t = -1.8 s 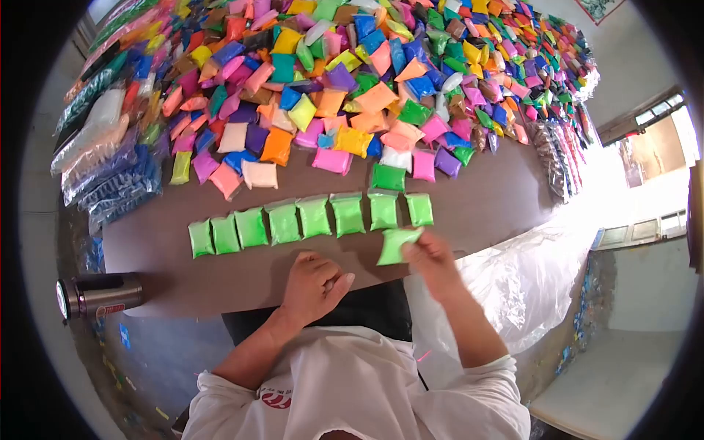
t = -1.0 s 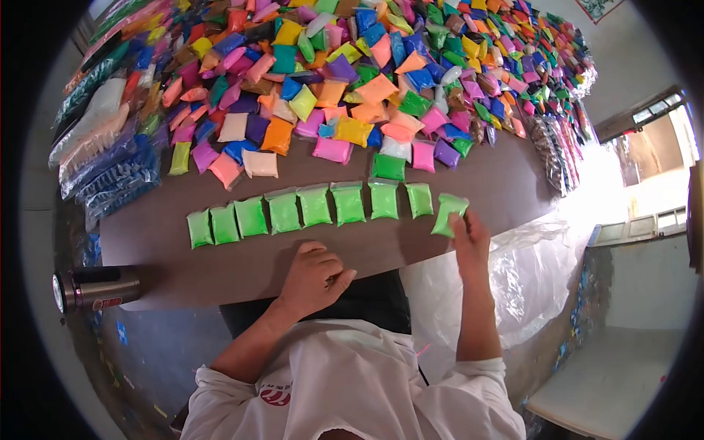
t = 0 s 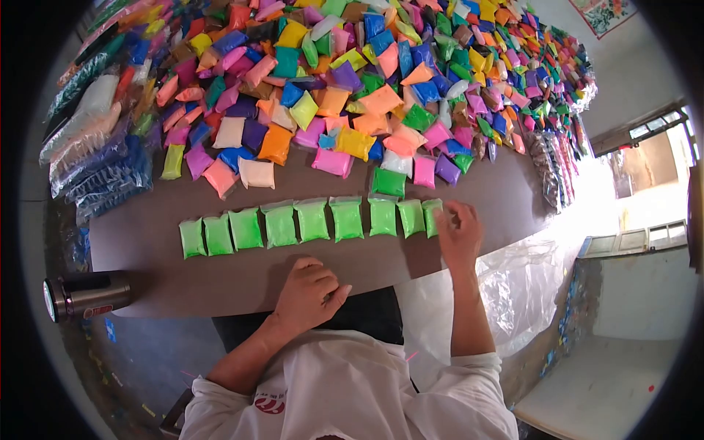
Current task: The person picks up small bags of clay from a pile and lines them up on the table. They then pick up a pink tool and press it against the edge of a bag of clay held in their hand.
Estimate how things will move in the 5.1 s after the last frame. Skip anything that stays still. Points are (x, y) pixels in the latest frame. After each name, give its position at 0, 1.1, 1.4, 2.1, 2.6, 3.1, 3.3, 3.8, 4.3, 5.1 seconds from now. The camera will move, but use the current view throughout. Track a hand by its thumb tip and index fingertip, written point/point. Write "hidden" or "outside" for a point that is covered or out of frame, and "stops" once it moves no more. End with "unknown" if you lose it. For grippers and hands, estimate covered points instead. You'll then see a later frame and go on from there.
light green clay bag: (337, 1) (337, 1) (337, 1) (337, 1) (337, 1) (337, 1) (337, 1) outside (350, 33) (282, 227)
left hand: (347, 289)/(331, 294) (342, 293)/(326, 297) (340, 294)/(327, 295) (334, 298)/(337, 280) (341, 295)/(338, 286) (342, 290)/(329, 294) (343, 289)/(329, 294) (344, 289)/(328, 295) (325, 281)/(319, 290) (333, 288)/(323, 293)
right hand: (437, 213)/(447, 207) (355, 217)/(371, 205) (297, 223)/(312, 209) (215, 238)/(219, 214) (221, 230)/(224, 212) (411, 82)/(412, 81) (408, 58)/(410, 57) outside (353, 30)/(353, 24) (278, 228)/(278, 215)

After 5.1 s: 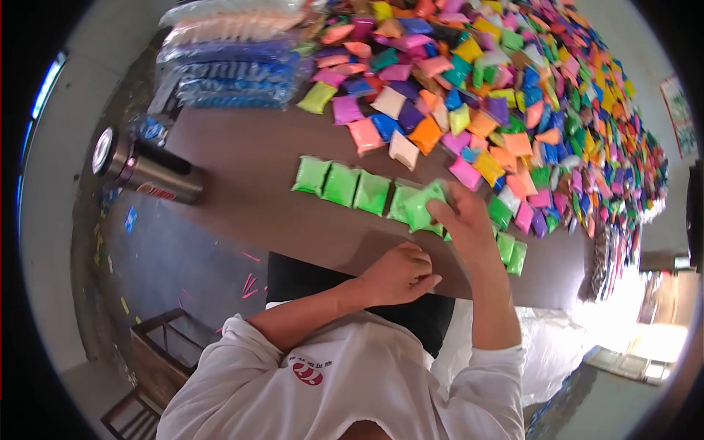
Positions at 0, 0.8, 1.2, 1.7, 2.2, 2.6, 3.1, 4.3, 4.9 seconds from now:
light green clay bag: (422, 207) (284, 166) stops
light green clay bag: hidden hidden hidden hidden (365, 31) (441, 243) (440, 260) (447, 265) (449, 267)
left hand: (433, 279)/(421, 280) (425, 282)/(437, 267) (427, 281)/(426, 275) (430, 277)/(421, 276) (430, 273)/(417, 275) (428, 259)/(425, 274) (442, 286)/(432, 279) (438, 275)/(429, 276) (437, 283)/(435, 275)
right hand: (428, 205)/(428, 195) (283, 158)/(288, 146) (303, 117)/(305, 113) (334, 28)/(338, 30) (388, 27)/(388, 21) (456, 239)/(457, 222) (448, 266)/(437, 256) (449, 267)/(446, 255) (449, 263)/(446, 252)

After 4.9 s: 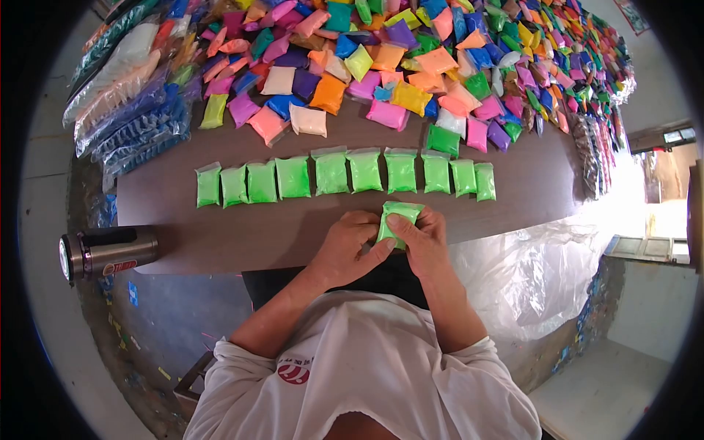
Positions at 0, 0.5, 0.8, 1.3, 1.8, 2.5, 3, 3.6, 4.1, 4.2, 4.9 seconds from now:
light green clay bag: (397, 223) (397, 221) (396, 224) (385, 236) (368, 235) (358, 221) stops
left hand: (390, 246)/(387, 237) (389, 242)/(381, 241) (386, 242)/(381, 238) (376, 231)/(377, 236) (364, 226)/(375, 228) (360, 214)/(368, 216) (353, 210)/(366, 211) (353, 209)/(368, 209) (352, 210)/(368, 212) (353, 210)/(369, 212) (360, 213)/(371, 217)
right hand: (393, 220)/(388, 208) (392, 216)/(388, 204) (395, 221)/(393, 212) (400, 229)/(396, 225) (389, 231)/(387, 240) (395, 216)/(382, 217) (393, 217)/(380, 220) (394, 214)/(381, 219) (392, 209)/(381, 223) (392, 209)/(381, 223) (387, 218)/(382, 217)

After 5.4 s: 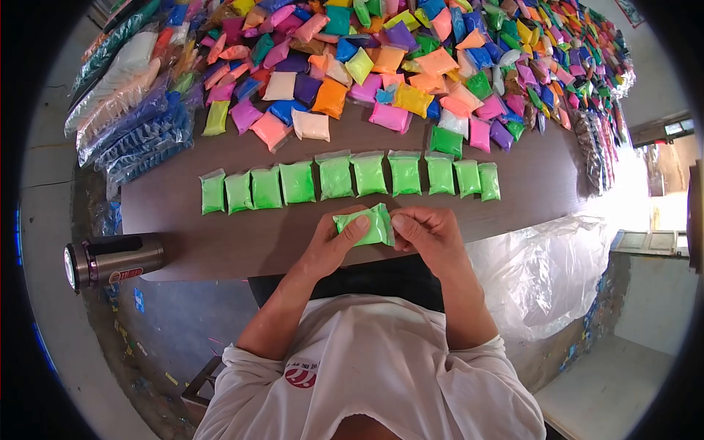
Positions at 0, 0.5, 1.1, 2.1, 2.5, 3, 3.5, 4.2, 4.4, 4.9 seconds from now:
light green clay bag: (364, 227) (367, 227) (373, 231) (383, 236) (382, 234) (365, 227) (371, 227) stops
purple clay bag: (502, 135) (502, 135) (502, 135) (502, 135) (502, 135) (500, 132) (499, 129) (508, 130) (511, 130) (517, 131)
pink clay bag: (491, 108) (491, 108) (491, 108) (491, 108) (491, 108) (491, 108) (491, 108) (491, 108) (490, 108) (500, 142)
left hand: (364, 216)/(377, 221) (363, 218)/(369, 219) (375, 223)/(378, 222) (391, 233)/(390, 232) (389, 233)/(389, 231) (361, 218)/(365, 211) (372, 221)/(374, 219) (378, 223)/(379, 219) stops
right hand: (396, 218)/(387, 222) (392, 217)/(384, 221) (401, 221)/(397, 220) (415, 246)/(411, 242) (410, 248)/(405, 243) (486, 141)/(499, 122) (504, 145)/(511, 131) (508, 132)/(510, 129) (490, 126)/(493, 125) (515, 186)/(518, 186)

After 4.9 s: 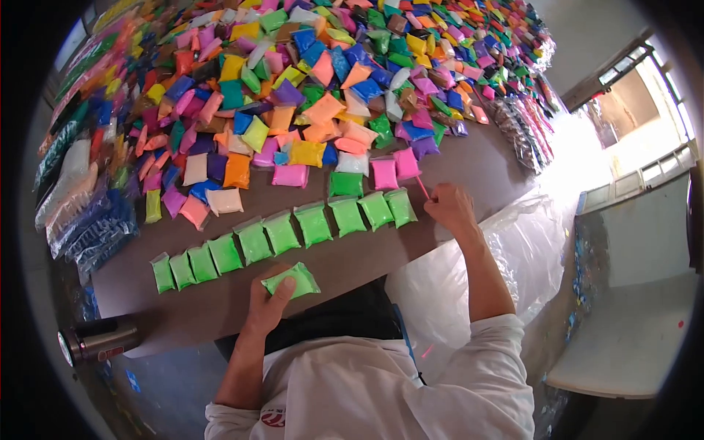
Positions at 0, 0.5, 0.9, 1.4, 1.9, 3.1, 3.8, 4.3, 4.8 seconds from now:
light green clay bag: (292, 282) (292, 282) (279, 276) (280, 278) (277, 276) (279, 280) (277, 280) (284, 280) (288, 280)
pink plastic clay tool: (425, 190) (434, 194) (373, 253) (326, 268) (316, 272) (321, 248) (316, 247) (328, 256) (327, 250)
left hand: (290, 278)/(296, 274) (290, 278)/(293, 273) (270, 270)/(290, 265) (273, 271)/(293, 268) (269, 270)/(290, 265) (275, 271)/(290, 280) (274, 271)/(291, 274) (282, 272)/(293, 279) (285, 274)/(297, 273)
right hand: (431, 202)/(435, 200) (440, 219)/(438, 219) (403, 275)/(389, 267) (365, 248)/(345, 251) (303, 274)/(304, 269) (314, 244)/(308, 249) (302, 247)/(303, 252) (308, 265)/(313, 265) (308, 253)/(309, 255)

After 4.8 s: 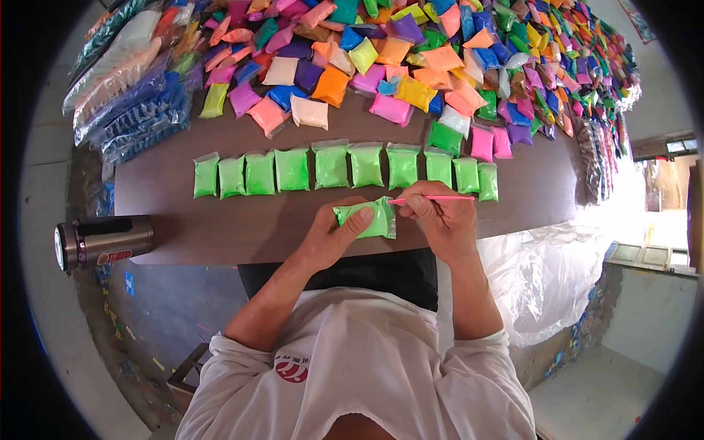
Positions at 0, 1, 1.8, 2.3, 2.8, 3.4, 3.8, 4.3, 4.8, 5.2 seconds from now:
light green clay bag: (365, 219) (374, 237) (327, 264) (321, 264) stops
pink plastic clay tool: (431, 199) (444, 202) (387, 233) (365, 230) (358, 228) (359, 228) (353, 227) (354, 228) (358, 225) (358, 224)
left hand: (369, 211)/(375, 214) (378, 227)/(378, 238) (321, 256)/(341, 271) (316, 256)/(334, 274) stops
right hand: (411, 195)/(407, 198) (438, 198)/(422, 197) (367, 236)/(363, 234) (346, 235)/(348, 236) (340, 234)/(342, 235) (342, 235)/(344, 235) (335, 233)/(339, 233) (337, 240)/(340, 237) (342, 233)/(344, 235) (342, 231)/(344, 233)

